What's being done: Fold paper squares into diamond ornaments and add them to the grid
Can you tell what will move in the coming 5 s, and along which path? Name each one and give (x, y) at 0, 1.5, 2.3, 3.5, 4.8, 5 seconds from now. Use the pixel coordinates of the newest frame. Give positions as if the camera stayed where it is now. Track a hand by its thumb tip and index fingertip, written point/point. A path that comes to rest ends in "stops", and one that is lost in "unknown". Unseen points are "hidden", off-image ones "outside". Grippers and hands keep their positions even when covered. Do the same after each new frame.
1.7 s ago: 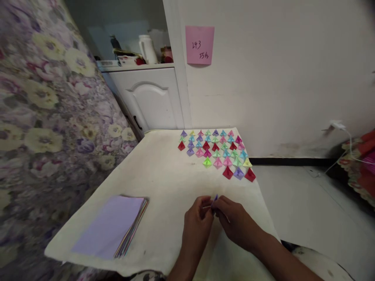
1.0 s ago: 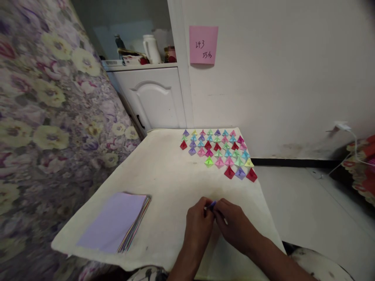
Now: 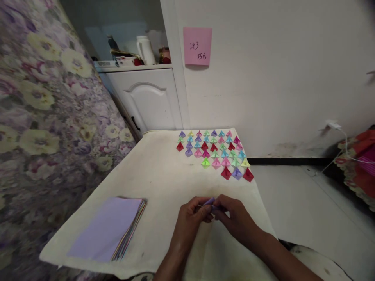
thin wooden toothpick: (202, 206) hidden hidden (220, 206) hidden hidden
left hand: (212, 206)/(215, 201) (217, 208)/(217, 215) (216, 207)/(217, 215) (214, 208)/(215, 215) (216, 206)/(215, 215) (219, 209)/(218, 213)
right hand: (216, 210)/(216, 213) (216, 202)/(218, 203) (219, 203)/(219, 197) (217, 207)/(215, 209) (217, 199)/(218, 202) (218, 200)/(222, 207)

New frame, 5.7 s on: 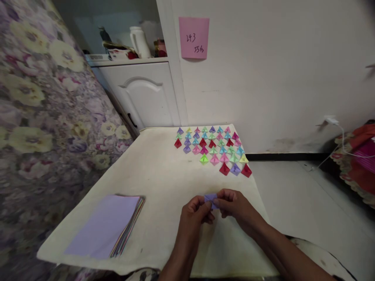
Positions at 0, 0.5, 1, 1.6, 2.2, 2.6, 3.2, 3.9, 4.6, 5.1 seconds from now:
left hand: (211, 202)/(211, 206) (213, 204)/(213, 207) (214, 204)/(212, 205) (213, 204)/(210, 206) (214, 204)/(211, 205) (214, 204)/(210, 202) (211, 204)/(212, 202) (213, 204)/(214, 199) (206, 198)/(212, 198) (205, 204)/(211, 202)

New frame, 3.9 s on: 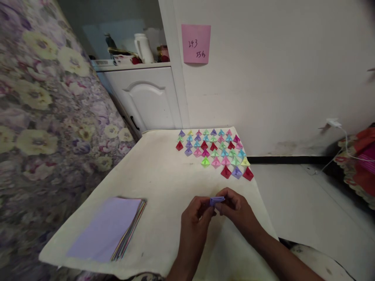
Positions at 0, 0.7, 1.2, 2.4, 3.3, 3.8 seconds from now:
purple folded paper ornament: (216, 201) (214, 202) (214, 203) (211, 205) (212, 206) (209, 210)
thin wooden toothpick: hidden hidden (204, 206) (197, 208) stops
left hand: (214, 208)/(216, 203) (208, 201)/(214, 202) (207, 208)/(212, 205) (203, 207)/(205, 206) (207, 203)/(204, 202) (204, 213)/(206, 203)

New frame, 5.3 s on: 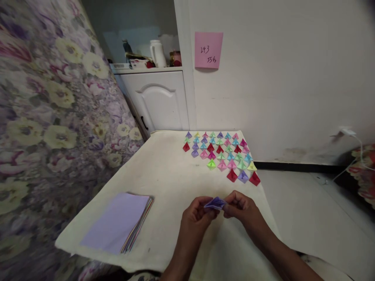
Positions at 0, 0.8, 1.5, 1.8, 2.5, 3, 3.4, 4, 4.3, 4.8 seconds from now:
purple folded paper ornament: (216, 204) (218, 207) (218, 213) (217, 212) (216, 215) (218, 215) (216, 215) (219, 218) stops
thin wooden toothpick: hidden (215, 212) (216, 212) (219, 209) (222, 213) (224, 212) (224, 207) (225, 218) (224, 216) hidden
left hand: (217, 211)/(213, 201) (214, 215)/(218, 212) (211, 216)/(217, 215) (209, 215)/(215, 215) (211, 218)/(215, 219) (211, 219)/(215, 221) (209, 218)/(212, 218) (212, 221)/(217, 223) stops
right hand: (223, 206)/(226, 207) (222, 208)/(225, 208) (218, 211)/(221, 212) (226, 206)/(222, 204) (224, 214)/(218, 217) (227, 215)/(224, 218) (226, 213)/(220, 209) (231, 216)/(225, 211) (230, 218)/(224, 216) (225, 217)/(222, 219)

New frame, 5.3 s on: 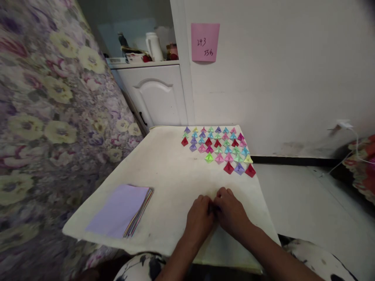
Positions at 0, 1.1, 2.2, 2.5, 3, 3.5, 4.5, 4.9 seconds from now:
purple folded paper ornament: (213, 208) (210, 207) (210, 207) (210, 208) (205, 210) (208, 207) (215, 214) (214, 213)
left hand: (211, 210)/(213, 209) (204, 205)/(210, 206) (210, 207)/(212, 216) (202, 208)/(211, 204) (201, 193)/(214, 188) (201, 191)/(214, 186) (215, 196)/(222, 192) (213, 197)/(218, 194)
right hand: (219, 208)/(216, 210) (215, 207)/(213, 210) (213, 205)/(214, 209) (211, 205)/(212, 209) (213, 206)/(211, 212) (223, 200)/(217, 199) (224, 206)/(220, 209) (225, 208)/(218, 207)

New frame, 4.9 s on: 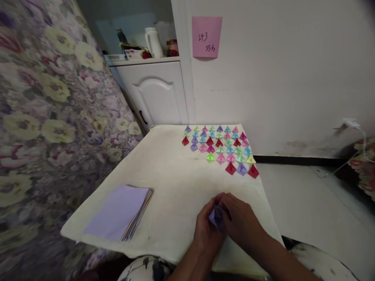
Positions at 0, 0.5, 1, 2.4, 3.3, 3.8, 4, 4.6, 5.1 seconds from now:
purple folded paper ornament: (216, 217) (215, 213) (213, 212) (219, 222) (217, 215) (212, 214) (214, 208) (226, 198) (226, 198)
thin wooden toothpick: hidden (223, 203) hidden hidden (236, 207) (226, 219) (228, 213) (241, 188) (240, 194)
left hand: (215, 200)/(220, 196) (211, 198)/(217, 196) (206, 194)/(219, 194) (213, 196)/(226, 200) (210, 195)/(221, 195) (212, 196)/(217, 194) (213, 197)/(217, 194) (210, 198)/(211, 194) (212, 201)/(210, 193)
right hand: (227, 212)/(219, 210) (228, 199)/(220, 200) (219, 216)/(215, 212) (227, 217)/(219, 213) (227, 204)/(221, 206) (220, 213)/(216, 216) (223, 207)/(220, 212) (237, 187)/(235, 190) (241, 195)/(234, 194)

